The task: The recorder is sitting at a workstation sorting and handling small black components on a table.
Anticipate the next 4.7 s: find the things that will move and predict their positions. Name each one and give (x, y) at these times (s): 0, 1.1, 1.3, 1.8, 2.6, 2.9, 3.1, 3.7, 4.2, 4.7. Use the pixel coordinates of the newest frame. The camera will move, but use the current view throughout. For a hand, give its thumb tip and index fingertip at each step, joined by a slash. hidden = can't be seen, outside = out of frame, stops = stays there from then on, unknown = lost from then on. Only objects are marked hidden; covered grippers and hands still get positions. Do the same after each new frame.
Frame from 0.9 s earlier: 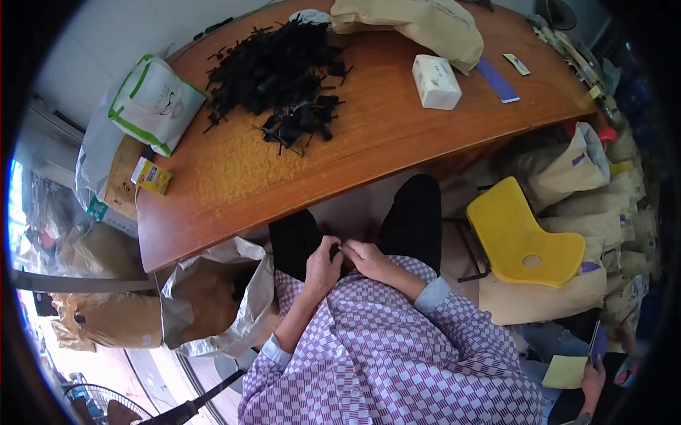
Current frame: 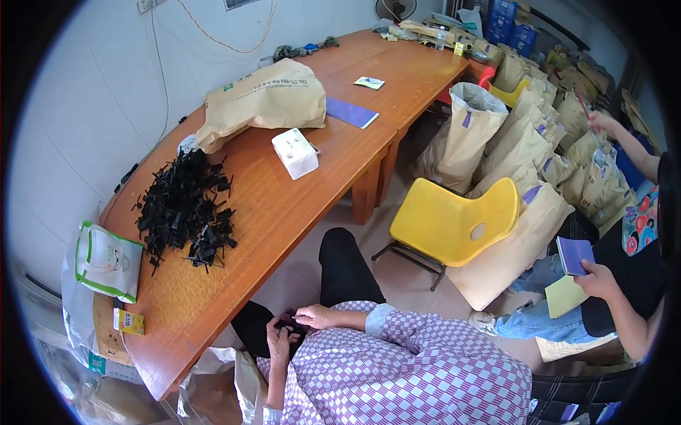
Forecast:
small black plastic component: (285, 326) (302, 314) (299, 318) hidden hidden hidden hidden hidden hidden hidden
small metal trimming blade: (295, 318) (302, 308) (303, 310) (303, 302) (307, 289) (307, 289) (308, 291) stops
left hand: (284, 328)/(279, 317) (303, 320)/(300, 310) (295, 329)/(285, 317) unknown
right hand: (295, 321)/(296, 319) (301, 315)/(298, 317) (303, 316)/(304, 319) (303, 304)/(306, 308) (307, 286)/(317, 296) (307, 288)/(316, 296) stops

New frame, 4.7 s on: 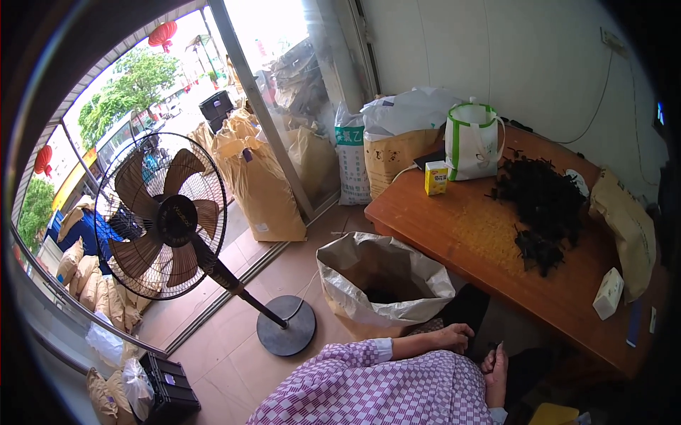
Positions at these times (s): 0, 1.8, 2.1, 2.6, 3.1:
right hand: (503, 344)/(497, 353) (496, 342)/(490, 349) (495, 341)/(491, 340) (479, 352)/(484, 345) (481, 353)/(486, 349)

